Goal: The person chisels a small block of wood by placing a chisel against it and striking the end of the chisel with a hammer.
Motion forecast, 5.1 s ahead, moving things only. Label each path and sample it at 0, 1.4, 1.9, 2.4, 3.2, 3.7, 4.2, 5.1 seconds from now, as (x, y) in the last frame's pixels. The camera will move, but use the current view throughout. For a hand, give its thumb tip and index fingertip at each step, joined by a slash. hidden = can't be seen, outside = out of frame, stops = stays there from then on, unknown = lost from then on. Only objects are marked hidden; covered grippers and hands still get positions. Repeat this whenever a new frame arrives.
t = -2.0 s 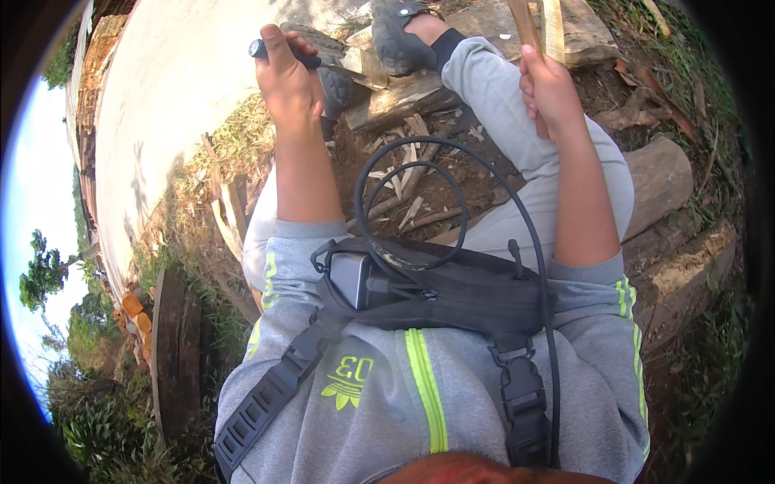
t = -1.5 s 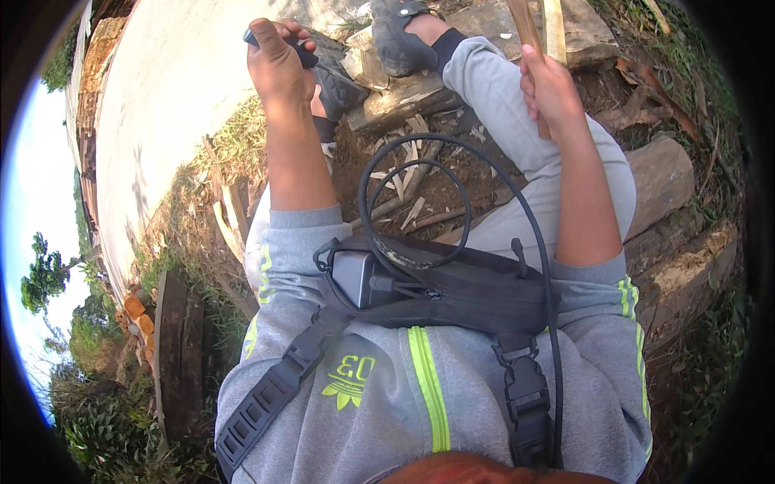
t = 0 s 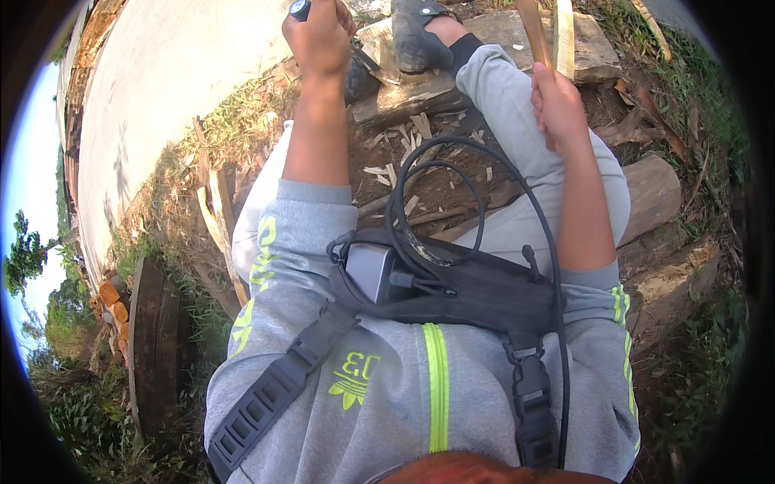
claw hammer with wooden handle: (534, 34) outside outside outside outside outside outside outside
chisel with blue handle: (305, 15) (344, 13) (344, 10) (350, 9) (344, 10) (348, 8) stops
left hand: outside/(334, 14) outside/(367, 12) outside/(368, 8) outside/(372, 11) outside/(369, 12) outside/(370, 10) stops
right hand: (536, 64)/(532, 86) (452, 3)/(494, 7) (449, 4)/(489, 6) (455, 10)/(491, 9) outside/(488, 7) outside/(488, 4) outside/(485, 2) outside

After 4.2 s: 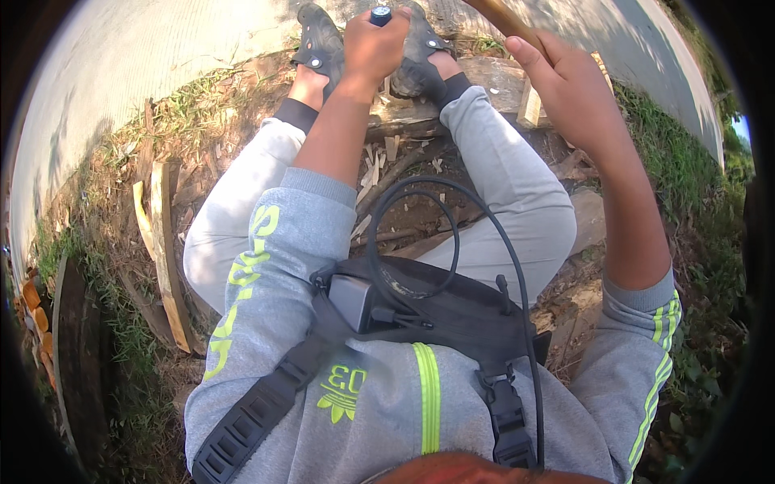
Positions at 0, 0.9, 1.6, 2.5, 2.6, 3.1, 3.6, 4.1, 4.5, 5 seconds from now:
claw hammer with wooden handle: (501, 17) (512, 18) (486, 21) (467, 26) (518, 32) (546, 37) (516, 76) (431, 66) (491, 38) (488, 43)
chisel with blue handle: (380, 18) (388, 15) (389, 19) (393, 23) (391, 21) (391, 28) (375, 72) (373, 45) (390, 34) (391, 41)
left hand: (405, 12)/(405, 31) (412, 7)/(409, 28) (413, 9)/(411, 27) (419, 20)/(415, 37) (420, 21)/(413, 39) (418, 22)/(407, 45) (412, 64)/(398, 85) (403, 44)/(393, 59) (419, 32)/(411, 48) (420, 38)/(408, 56)
right hand: (512, 52)/(526, 65) (514, 40)/(525, 48) (512, 56)/(522, 67) (509, 60)/(517, 68) (510, 62)/(517, 71) (539, 43)/(533, 69) (510, 95)/(502, 115) (449, 104)/(447, 123) (518, 95)/(512, 91) (521, 95)/(526, 102)

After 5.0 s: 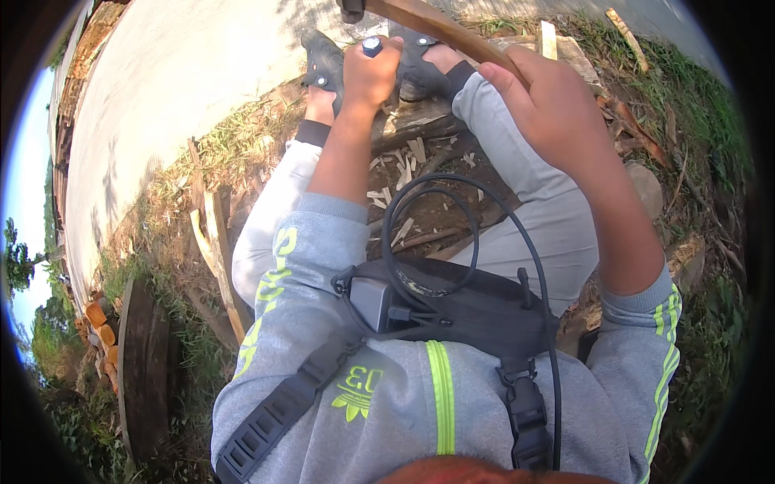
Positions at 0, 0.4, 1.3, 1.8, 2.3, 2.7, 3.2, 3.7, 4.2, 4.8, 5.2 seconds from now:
claw hammer with wooden handle: (438, 27) (498, 30) (449, 60) (467, 32) (523, 34) (457, 46) (444, 67) (461, 65) (461, 42) (453, 53) (524, 44)
chisel with blue handle: (372, 50) (383, 49) (386, 56) (392, 53) (387, 53) (383, 57) (383, 64) (388, 59) (388, 57) (382, 60) (381, 64)
left hand: (398, 39)/(393, 60) (407, 42)/(403, 63) (408, 46)/(405, 63) (413, 49)/(409, 69) (409, 48)/(406, 65) (407, 47)/(406, 64) (410, 47)/(407, 61) (410, 50)/(408, 65) (411, 53)/(407, 71) (407, 52)/(401, 69) (405, 56)/(399, 76)
right hand: (487, 69)/(507, 75) (489, 75)/(506, 84) (493, 93)/(514, 97) (497, 92)/(524, 104) (505, 80)/(519, 90) (502, 89)/(525, 97) (493, 98)/(510, 99) (501, 97)/(519, 101) (491, 93)/(509, 98) (496, 91)/(513, 100) (516, 66)/(515, 82)

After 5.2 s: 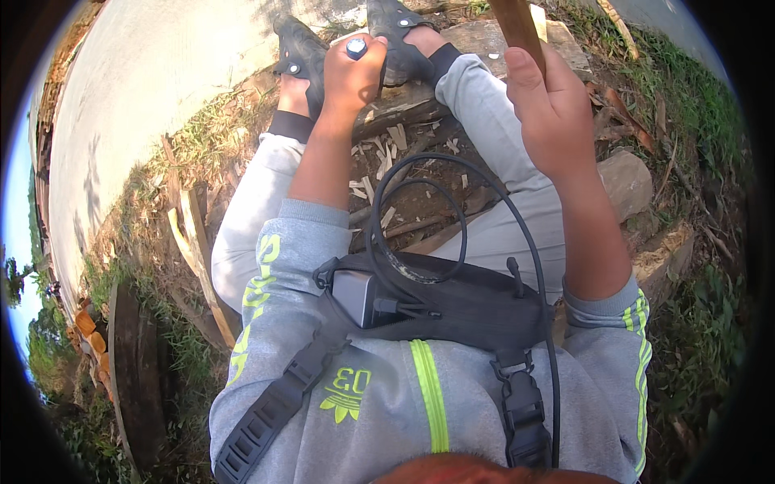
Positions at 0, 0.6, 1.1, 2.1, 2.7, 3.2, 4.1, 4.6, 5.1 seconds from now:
claw hammer with wooden handle: (517, 27) (407, 99) (402, 98) (411, 88) (415, 87) (420, 82) (396, 44) (476, 57) (418, 61)
chisel with blue handle: (356, 50) (329, 96) (390, 149) (267, 103) (298, 75) (316, 77) (347, 78) (324, 82) (353, 62)
left hand: (382, 40)/(375, 61) (364, 82)/(350, 103) (414, 154)/(406, 157) (286, 69)/(293, 99) (324, 45)/(330, 74) (339, 56)/(347, 77) (369, 62)/(366, 86) (351, 63)/(347, 90) (378, 56)/(378, 70)
right hand: (508, 51)/(505, 68) (436, 131)/(453, 141) (429, 130)/(446, 136) (437, 120)/(452, 129) (442, 119)/(456, 131) (446, 119)/(459, 130) (437, 112)/(469, 102) (495, 119)/(507, 137) (457, 114)/(482, 119)

